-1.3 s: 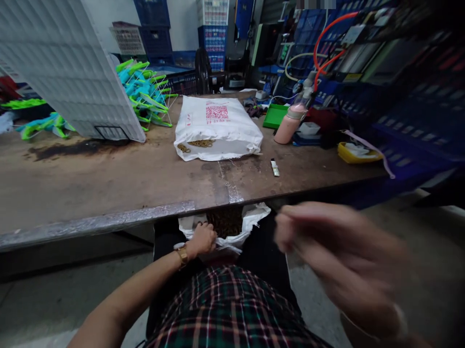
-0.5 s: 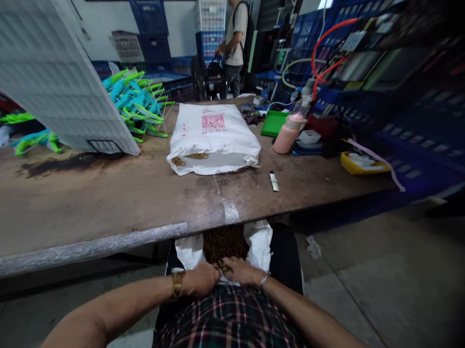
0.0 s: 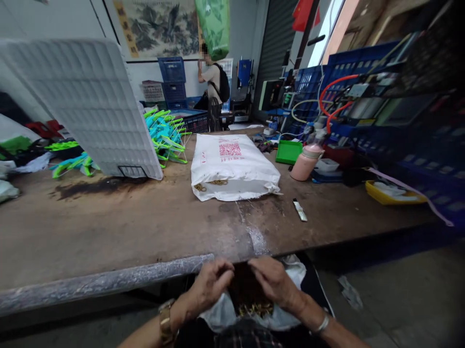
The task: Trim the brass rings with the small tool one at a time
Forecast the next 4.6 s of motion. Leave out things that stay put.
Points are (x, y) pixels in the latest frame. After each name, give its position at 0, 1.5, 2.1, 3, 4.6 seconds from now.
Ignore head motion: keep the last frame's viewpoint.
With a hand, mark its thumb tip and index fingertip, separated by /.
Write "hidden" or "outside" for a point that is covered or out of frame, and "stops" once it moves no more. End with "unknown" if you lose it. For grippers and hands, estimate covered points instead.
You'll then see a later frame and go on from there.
small white-handled trimming knife: (299, 210) (299, 210) (275, 214) (252, 223) (230, 221)
left hand: (230, 272)/(232, 277) (215, 198)/(216, 199) (228, 223)/(227, 220) (214, 231)/(213, 225) (219, 229)/(220, 235)

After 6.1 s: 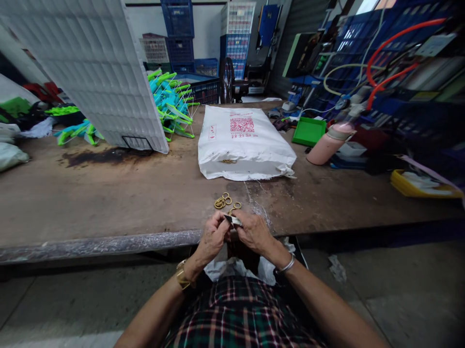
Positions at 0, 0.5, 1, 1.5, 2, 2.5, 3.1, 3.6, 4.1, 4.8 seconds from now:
small white-handled trimming knife: (233, 220) (233, 221) (246, 202) (242, 199) (245, 207) (241, 210) (234, 222) (244, 199) (232, 193) (232, 211)
brass ring: (227, 222) (228, 224) (232, 228) (221, 235) hidden hidden hidden hidden hidden hidden
brass ring: (237, 205) (237, 205) (237, 205) (239, 205) (234, 220) (232, 219) (227, 223) (233, 223) (215, 233) hidden
brass ring: hidden hidden hidden hidden hidden hidden hidden (228, 200) (230, 201) (222, 221)
left hand: (232, 218)/(230, 222) (231, 218)/(229, 224) (233, 225)/(234, 231) (226, 221)/(224, 227) (236, 225)/(239, 221) (232, 218)/(231, 227) (231, 218)/(229, 223) (235, 225)/(236, 235) (222, 217)/(222, 222) (221, 218)/(221, 224)
right hand: (238, 224)/(233, 222) (238, 224)/(233, 223) (247, 204)/(246, 203) (243, 202)/(242, 202) (235, 215)/(236, 216) (231, 215)/(232, 220) (238, 226)/(232, 224) (245, 204)/(243, 204) (235, 198)/(233, 196) (225, 214)/(227, 222)

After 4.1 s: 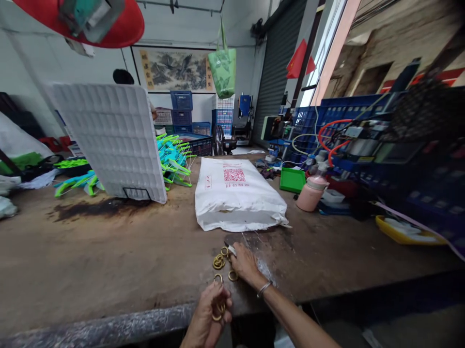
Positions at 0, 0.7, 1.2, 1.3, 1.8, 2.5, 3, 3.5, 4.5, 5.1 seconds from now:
small white-handled trimming knife: (231, 248) (233, 274) (234, 274) (234, 274) (234, 291) (246, 273) (235, 269) (236, 279) (231, 291) (237, 273)
brass ring: (230, 258) (223, 289) (224, 287) (225, 286) (225, 293) (231, 303) (210, 311) hidden hidden hidden
brass ring: (233, 276) (233, 276) (233, 276) (233, 276) (233, 276) (233, 276) (231, 275) (225, 286) (222, 292) (218, 293)
left hand: (223, 284)/(223, 290) (222, 286)/(221, 293) (224, 287)/(225, 299) (225, 287)/(224, 299) (223, 286)/(223, 297) (230, 299)/(230, 314) (219, 291)/(220, 285) (226, 283)/(224, 289) (222, 284)/(223, 297) (218, 291)/(220, 306)
right hand: (235, 254)/(233, 252) (225, 279)/(229, 290) (224, 279)/(229, 288) (224, 279)/(229, 288) (236, 296)/(231, 297) (249, 280)/(247, 277) (235, 274)/(235, 272) (231, 283)/(231, 284) (235, 296)/(231, 298) (239, 279)/(236, 277)

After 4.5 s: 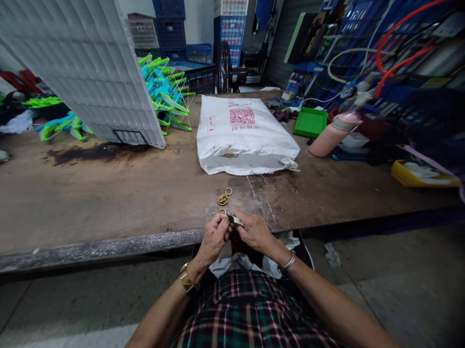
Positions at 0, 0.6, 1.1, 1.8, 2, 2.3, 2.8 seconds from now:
small white-handled trimming knife: (235, 220) (240, 208) (226, 207) (233, 205) (233, 206) (233, 211) (229, 218)
brass ring: (230, 222) (226, 223) (203, 230) hidden hidden hidden hidden
left hand: (228, 216)/(228, 225) (225, 221)/(226, 231) (205, 215)/(205, 219) (222, 213)/(224, 217) (224, 215)/(225, 219) (222, 216)/(223, 222) (221, 214)/(221, 220)
right hand: (239, 224)/(235, 225) (242, 212)/(239, 211) (228, 212)/(225, 206) (226, 209)/(229, 219) (225, 210)/(227, 222) (224, 213)/(225, 218) (231, 220)/(228, 223)

